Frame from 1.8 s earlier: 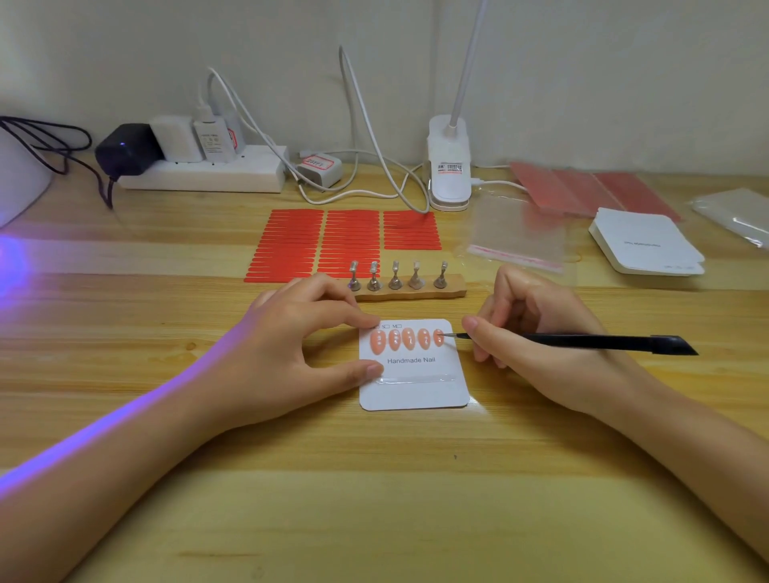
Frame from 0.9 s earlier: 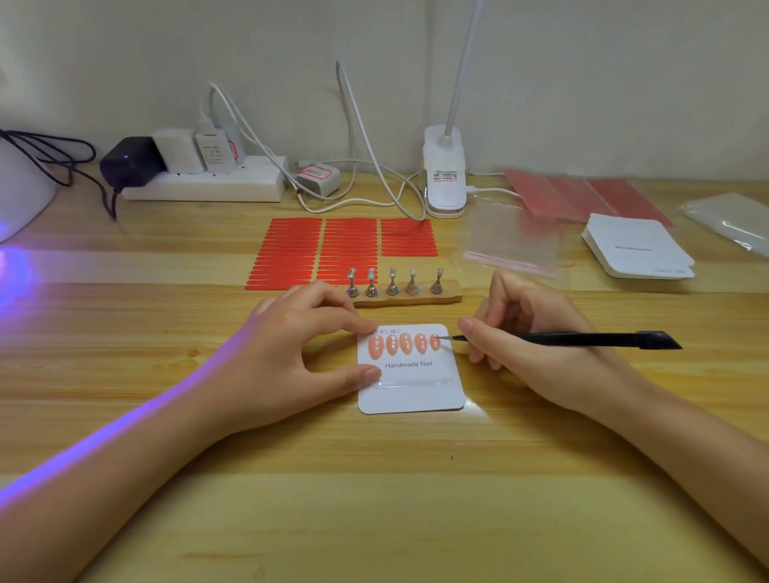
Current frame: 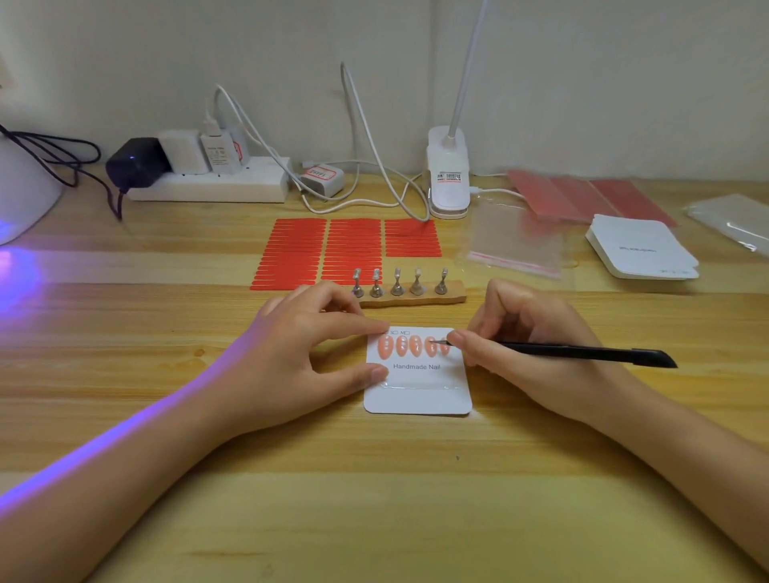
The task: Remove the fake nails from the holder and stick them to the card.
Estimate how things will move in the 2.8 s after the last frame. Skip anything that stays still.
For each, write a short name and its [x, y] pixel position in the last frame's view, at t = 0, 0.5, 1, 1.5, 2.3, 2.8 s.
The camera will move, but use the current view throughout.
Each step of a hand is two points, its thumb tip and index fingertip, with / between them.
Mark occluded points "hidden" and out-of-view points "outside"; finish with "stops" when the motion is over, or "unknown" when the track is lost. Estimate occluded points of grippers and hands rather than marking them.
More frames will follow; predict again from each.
black tweezers: [559, 351] [566, 345] [544, 351] [541, 354] [519, 344] [510, 348]
right hand: [443, 332]/[485, 342] [444, 321]/[487, 332] [430, 333]/[471, 344] [430, 335]/[470, 348] [414, 330]/[458, 345] [400, 333]/[442, 346]

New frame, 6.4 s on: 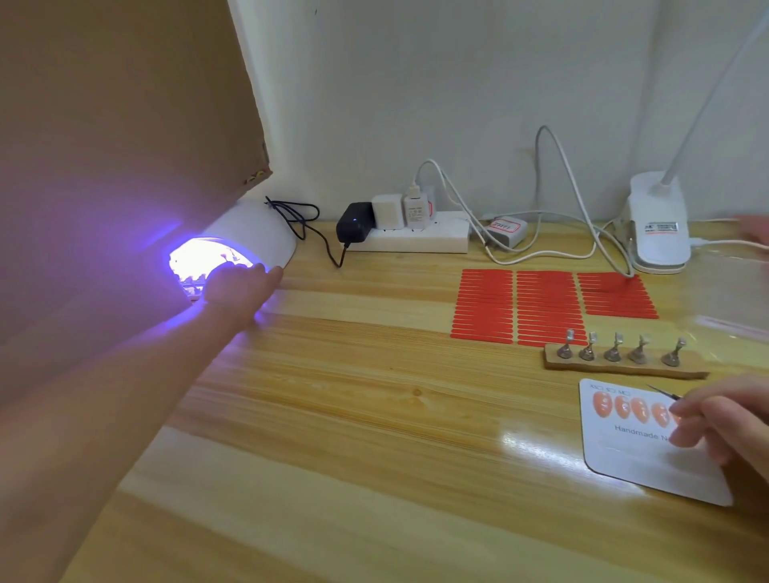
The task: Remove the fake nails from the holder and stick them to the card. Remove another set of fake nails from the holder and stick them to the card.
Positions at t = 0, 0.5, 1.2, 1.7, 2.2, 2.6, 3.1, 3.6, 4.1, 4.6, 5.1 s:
empty wooden nail holder: [622, 362] [622, 362] [622, 362] [622, 362] [622, 362] [624, 365] outside outside outside outside outside
wooden holder with pink nails: hidden hidden hidden [554, 402] [520, 394] [521, 391] [527, 383] [505, 371] [709, 356] outside outside
small pink fake nail: hidden hidden hidden hidden [469, 365] [473, 366] [483, 361] [461, 355] [633, 338] [698, 372] outside

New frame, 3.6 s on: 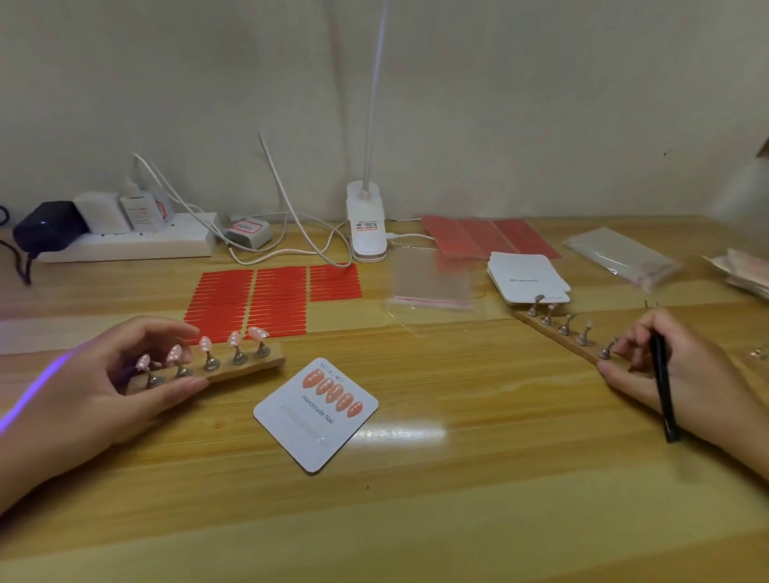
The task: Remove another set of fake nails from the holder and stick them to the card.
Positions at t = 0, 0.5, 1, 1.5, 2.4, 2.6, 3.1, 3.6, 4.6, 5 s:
white nail display card: [315, 414] [315, 414] [315, 414] [315, 414] [315, 414] [315, 414] [319, 413] [354, 399] [363, 397] [363, 397]
black tweezers: [661, 373] [579, 396] [457, 326] [447, 301] [517, 308] [529, 313] [525, 337] [514, 336] [475, 360] [470, 363]
wooden holder with pink nails: [210, 369] [289, 321] [365, 315] [388, 342] [347, 333] [389, 338] stops
small pink fake nail: [143, 363] [221, 316] [328, 335] [447, 338] [384, 306] stops
left hand: [193, 385]/[188, 327] [296, 346]/[277, 284] [385, 336]/[350, 283] [344, 329]/[354, 262] [318, 343]/[316, 313] [282, 325]/[297, 302] [271, 444]/[304, 417] [337, 433]/[363, 374] [396, 315]/[403, 268] [396, 315]/[399, 274]
right hand: [591, 373]/[635, 354] [487, 319]/[525, 329] [396, 293]/[415, 302] [364, 315]/[390, 305] [449, 245]/[432, 279] [479, 244]/[430, 270] [472, 270]/[436, 285] [455, 271]/[431, 300] [406, 329]/[411, 325] [404, 333]/[407, 329]

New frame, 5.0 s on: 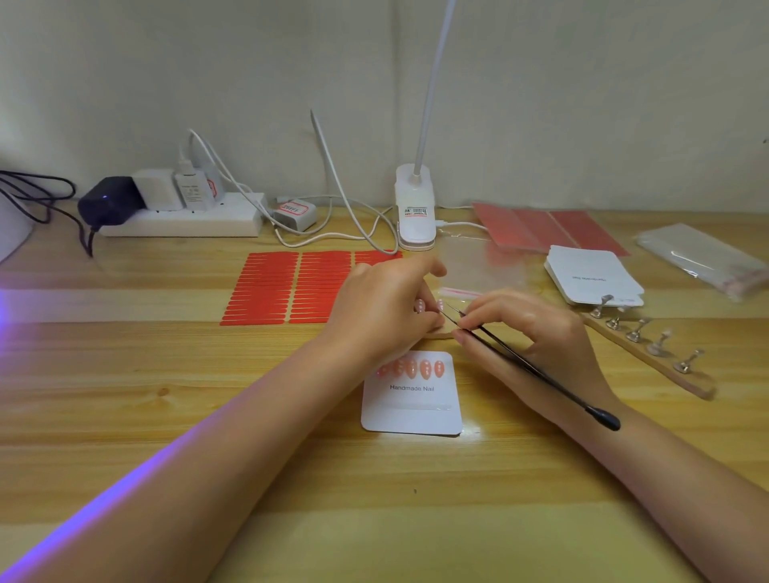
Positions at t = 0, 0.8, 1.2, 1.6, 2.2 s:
black tweezers: [531, 367] [534, 350] [540, 337] [547, 321] [548, 308]
right hand: [458, 328]/[461, 324] [457, 325]/[450, 301] [456, 319]/[452, 288] [460, 311]/[454, 295] [465, 295]/[466, 290]

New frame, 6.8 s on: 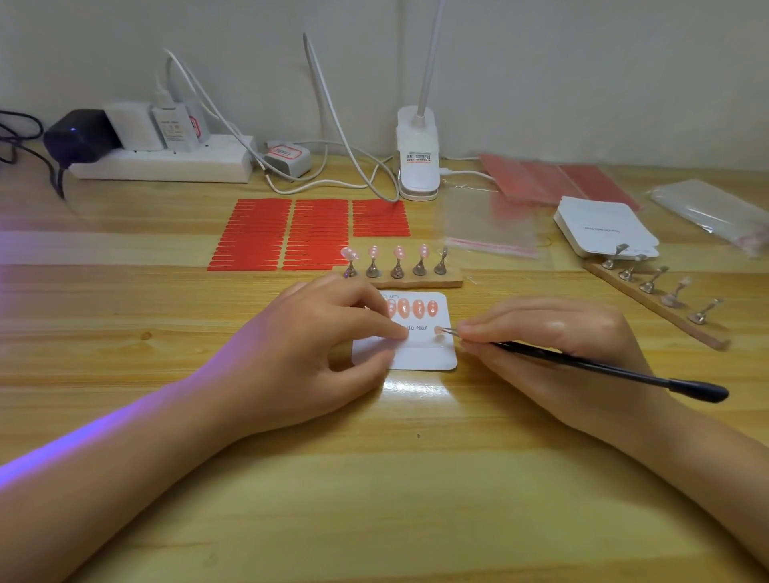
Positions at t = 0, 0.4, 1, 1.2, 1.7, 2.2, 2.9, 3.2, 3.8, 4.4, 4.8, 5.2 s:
black tweezers: hidden hidden [613, 363] [607, 322] [569, 353] [517, 359] [536, 347] [516, 345] [507, 353] [509, 351] [599, 305] [571, 310]
small pink fake nail: hidden hidden [442, 346] [442, 346] [442, 346] [441, 345] [450, 332] [440, 330] [437, 343] stops

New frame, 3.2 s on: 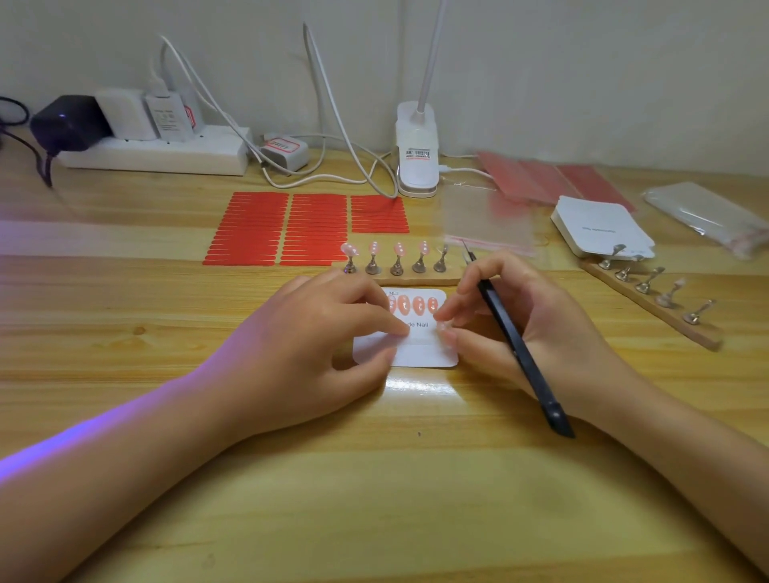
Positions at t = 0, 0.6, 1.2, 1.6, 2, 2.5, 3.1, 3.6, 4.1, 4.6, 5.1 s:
black tweezers: [518, 343] [508, 350] [510, 349] [603, 304] [575, 308] [570, 314] stops
right hand: [438, 339]/[452, 298] [430, 354]/[447, 317] [433, 357]/[443, 320] [564, 221]/[459, 278] [475, 319]/[460, 310] [464, 321]/[484, 327] [454, 325]/[485, 337] [456, 327]/[488, 340] [464, 323]/[490, 330] [455, 326]/[489, 338] [460, 323]/[485, 331]

